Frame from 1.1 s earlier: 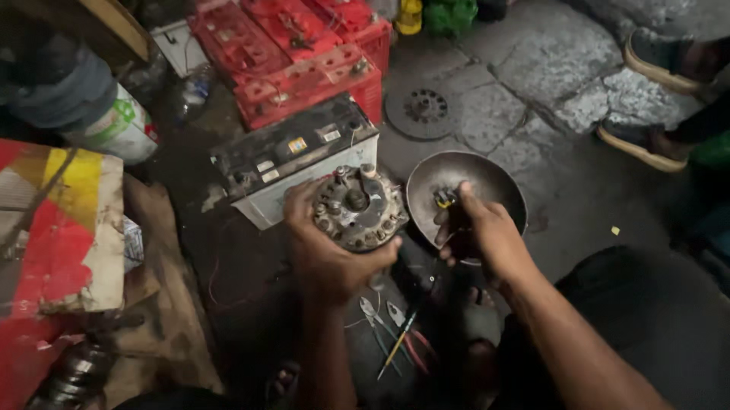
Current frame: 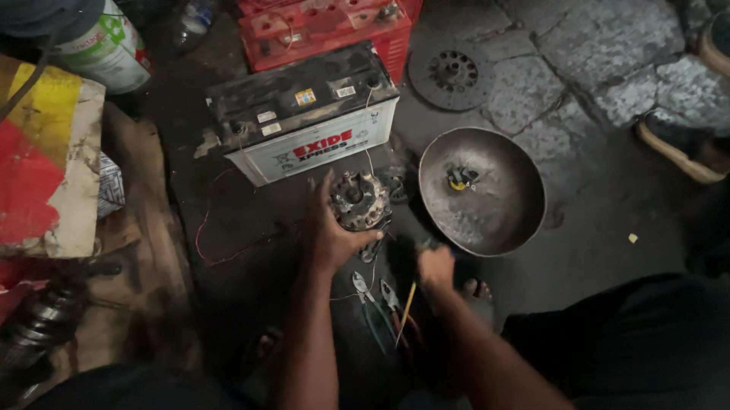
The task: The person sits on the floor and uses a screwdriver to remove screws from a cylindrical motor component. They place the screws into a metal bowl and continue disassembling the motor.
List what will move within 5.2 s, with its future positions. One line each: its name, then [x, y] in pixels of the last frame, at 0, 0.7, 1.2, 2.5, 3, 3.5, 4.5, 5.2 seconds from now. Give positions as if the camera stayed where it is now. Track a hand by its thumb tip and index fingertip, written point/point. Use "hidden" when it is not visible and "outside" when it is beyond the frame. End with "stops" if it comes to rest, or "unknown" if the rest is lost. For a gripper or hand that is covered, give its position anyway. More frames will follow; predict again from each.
cylindrical metal motor: [359, 203] [359, 198] [353, 199] [364, 215] [362, 201] [365, 201] [343, 201] [343, 201]
screwdriver with yellow shaft and dark handle: [412, 294] [433, 157] [441, 144] [372, 195] [375, 202] [412, 195] [503, 178] [520, 186]
left hand: [381, 236]/[328, 170] [376, 228]/[329, 160] [366, 230]/[335, 157] [371, 236]/[348, 161] [378, 235]/[341, 162] [379, 236]/[343, 174] [327, 234]/[294, 224] [380, 282]/[368, 275]
right hand: [421, 244]/[428, 250] [488, 66]/[458, 123] [481, 66]/[455, 116] [382, 149]/[397, 179] [394, 132]/[402, 182] unknown

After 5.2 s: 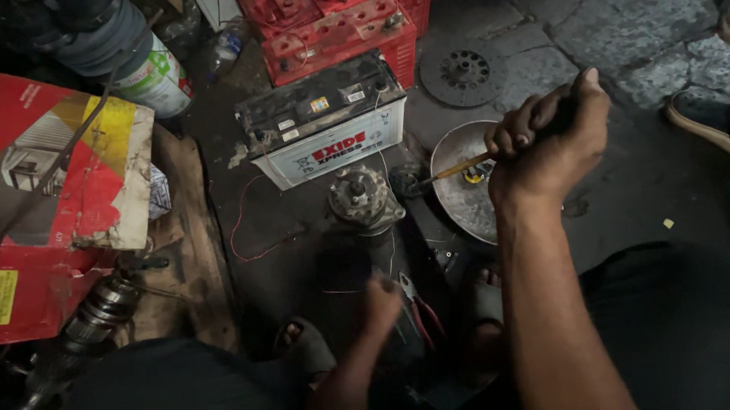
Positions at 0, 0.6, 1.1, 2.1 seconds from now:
left hand: [399, 274]/[389, 269] [462, 374]/[459, 353] [397, 275]/[365, 264] [415, 227]/[376, 216]

